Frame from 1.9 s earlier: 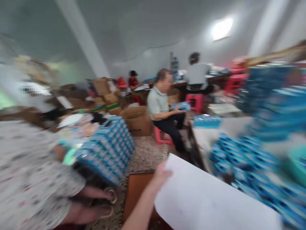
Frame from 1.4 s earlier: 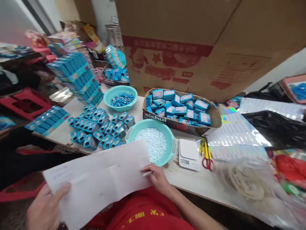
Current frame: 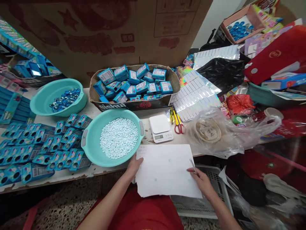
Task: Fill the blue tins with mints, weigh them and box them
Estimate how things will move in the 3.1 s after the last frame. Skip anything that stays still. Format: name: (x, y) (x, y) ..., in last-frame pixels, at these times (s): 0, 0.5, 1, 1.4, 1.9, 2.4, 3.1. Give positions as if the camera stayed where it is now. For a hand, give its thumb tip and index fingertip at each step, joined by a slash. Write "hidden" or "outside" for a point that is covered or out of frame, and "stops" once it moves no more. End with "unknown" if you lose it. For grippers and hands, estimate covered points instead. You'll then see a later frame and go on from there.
white paper sheet: (166, 170) (167, 165) (167, 163) (167, 159) (165, 158) stops
silver pen: (194, 167) (195, 167) (194, 166) (192, 159) (176, 157) (163, 147) (173, 158)
white digital scale: (161, 128) (161, 128) (159, 122) stops
left hand: (142, 157)/(139, 149) (149, 158)/(150, 148) (157, 135)/(157, 124) (146, 166)/(147, 161) (142, 162)/(144, 157) (146, 162)/(147, 155) (136, 169)/(138, 166)
right hand: (190, 172)/(187, 171) (189, 168)/(187, 167) (189, 164)/(186, 164) (187, 159)/(185, 159) (175, 161)/(173, 166) (158, 148)/(157, 149) (163, 155)/(165, 157)

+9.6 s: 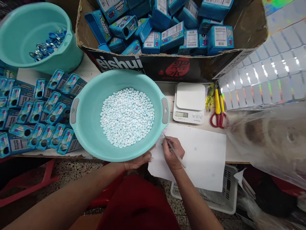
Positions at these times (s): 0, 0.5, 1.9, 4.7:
silver pen: (174, 151) (176, 150) (174, 151) (182, 147)

